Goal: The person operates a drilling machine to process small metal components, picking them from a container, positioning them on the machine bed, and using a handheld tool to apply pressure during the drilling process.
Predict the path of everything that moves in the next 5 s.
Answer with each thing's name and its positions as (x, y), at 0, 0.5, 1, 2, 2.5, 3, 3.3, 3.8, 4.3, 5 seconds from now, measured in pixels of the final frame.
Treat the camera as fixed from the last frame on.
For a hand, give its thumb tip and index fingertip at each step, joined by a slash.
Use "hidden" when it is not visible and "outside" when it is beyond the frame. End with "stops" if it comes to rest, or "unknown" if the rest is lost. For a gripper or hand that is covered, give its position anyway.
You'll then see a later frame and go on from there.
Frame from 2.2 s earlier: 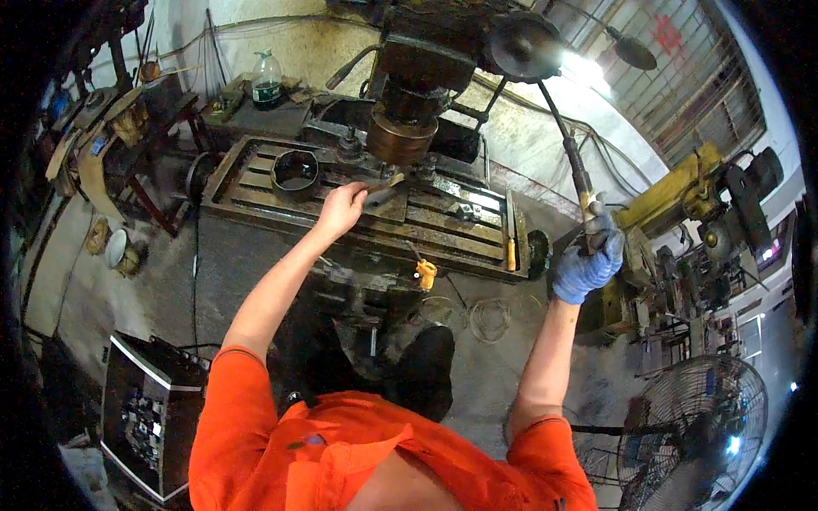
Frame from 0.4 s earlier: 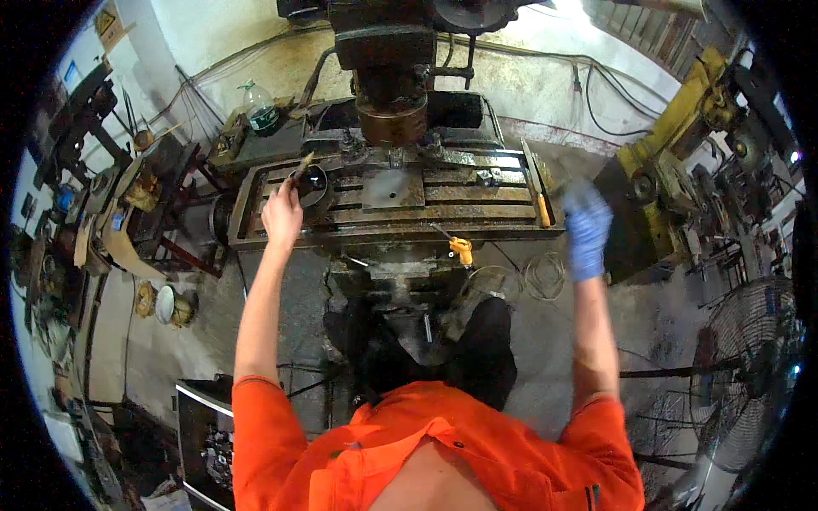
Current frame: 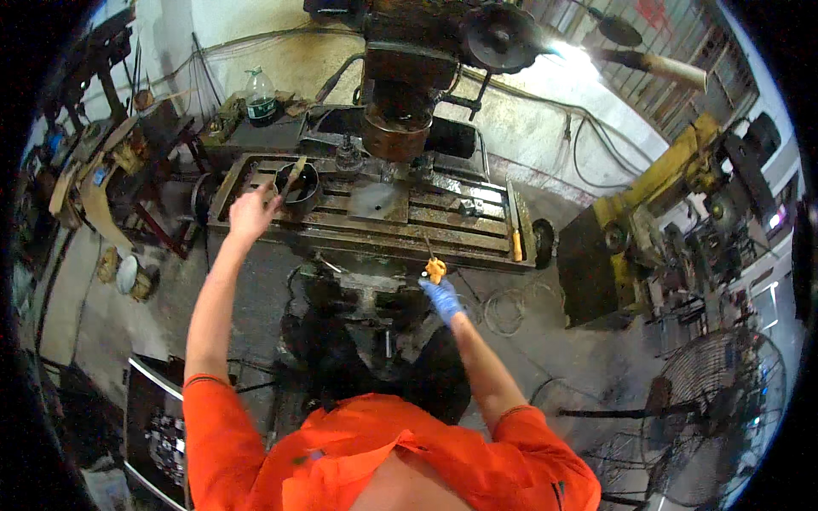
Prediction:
drill press feed lever: (645, 63) (645, 63) (645, 63) (645, 63) (645, 63) (645, 63) (645, 63) (645, 63) (645, 63) (593, 123)
orange air blow gun: (435, 268) (412, 236) (408, 225) (340, 333) (350, 337) (324, 334) (395, 303) (429, 265) stops
small metal block: hidden hidden hidden hidden (158, 437) (232, 309) (319, 260) (368, 193) (375, 174) (371, 176)
left hand: (270, 202)/(263, 188) (225, 265)/(222, 248) (234, 272)/(232, 263) (153, 426)/(141, 415) (168, 450)/(160, 444) (229, 315)/(232, 301) (318, 257)/(319, 236) (365, 201)/(367, 191) (376, 183)/(367, 170) (372, 182)/(357, 172)
right hand: (416, 282)/(420, 278) (416, 254)/(433, 247) (409, 243)/(431, 246) (355, 351)/(362, 339) (363, 355)/(369, 341) (337, 351)/(360, 343) (402, 319)/(418, 316) (425, 276)/(432, 268) (476, 281)/(481, 272) (653, 164)/(639, 152)

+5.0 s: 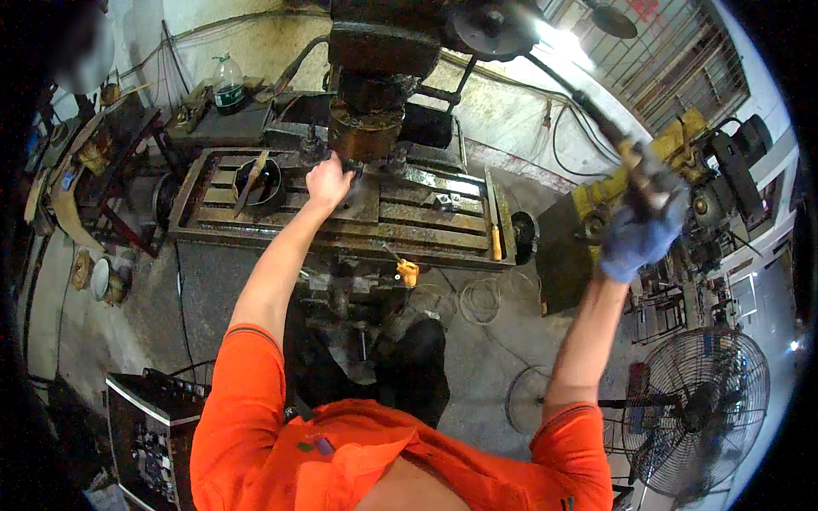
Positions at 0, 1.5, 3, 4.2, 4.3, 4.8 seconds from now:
drill press feed lever: (617, 138) (585, 147) (593, 179) (665, 75) stops
orange air blow gun: (408, 271) (408, 271) (408, 271) (408, 271) (408, 271) (428, 258)
small metal block: hidden hidden hidden (114, 428) (103, 390) (158, 300)
left hand: (351, 174)/(335, 163) (312, 179)/(311, 167) (96, 411)/(91, 405) (104, 418)/(106, 418) (98, 392)/(100, 390) (144, 299)/(148, 300)
right hand: (671, 188)/(656, 171) (583, 182)/(582, 180) (613, 200)/(617, 189) (573, 217)/(569, 212) (471, 262)/(467, 267) (407, 271)/(423, 251)

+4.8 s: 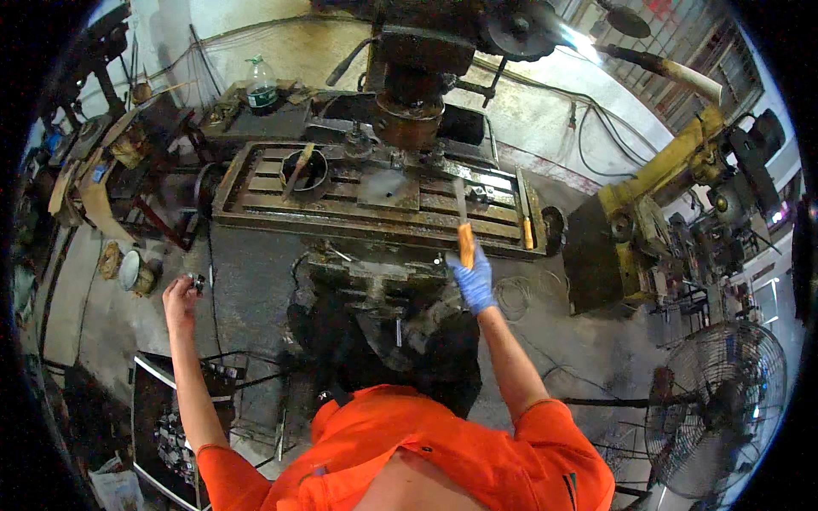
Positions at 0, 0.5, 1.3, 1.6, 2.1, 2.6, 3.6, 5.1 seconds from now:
wooden-handled oil brush: (298, 169) (298, 169) (298, 169) (298, 169) (298, 169) (298, 169) (297, 165) (394, 171)
drill press feed lever: (658, 65) (658, 65) (658, 65) (658, 65) (658, 65) (624, 115) (614, 133) (590, 153)
orange air blow gun: (465, 244) (418, 185) (467, 224) (447, 255) stops
small metal block: (197, 281) (219, 276) (381, 179) (383, 175) (398, 159) (393, 161) hidden hidden
left hand: (183, 279)/(187, 280) (208, 273)/(212, 271) (379, 186)/(378, 176) (380, 183)/(381, 175) (395, 167)/(381, 156) (393, 166)/(376, 157) (285, 179)/(283, 171) (377, 179)/(377, 177)
right hand: (445, 257)/(459, 239) (423, 203)/(433, 203) (456, 243)/(458, 236) (439, 264)/(452, 262) (553, 233)/(556, 230) (698, 167)/(673, 154) (658, 188)/(644, 175) (624, 205)/(604, 202)

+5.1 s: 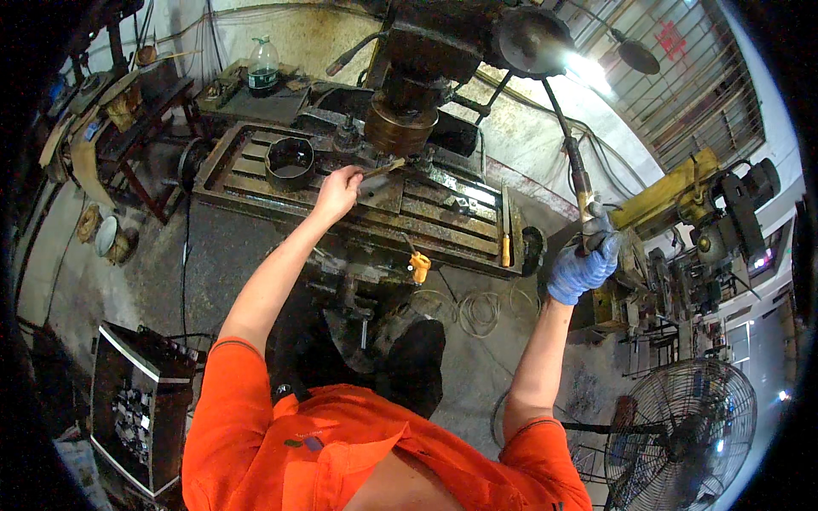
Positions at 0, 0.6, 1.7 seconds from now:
drill press feed lever: (579, 176) (586, 175) (650, 135)
right hand: (607, 233)/(587, 227) (623, 233)/(598, 225) (700, 167)/(690, 149)

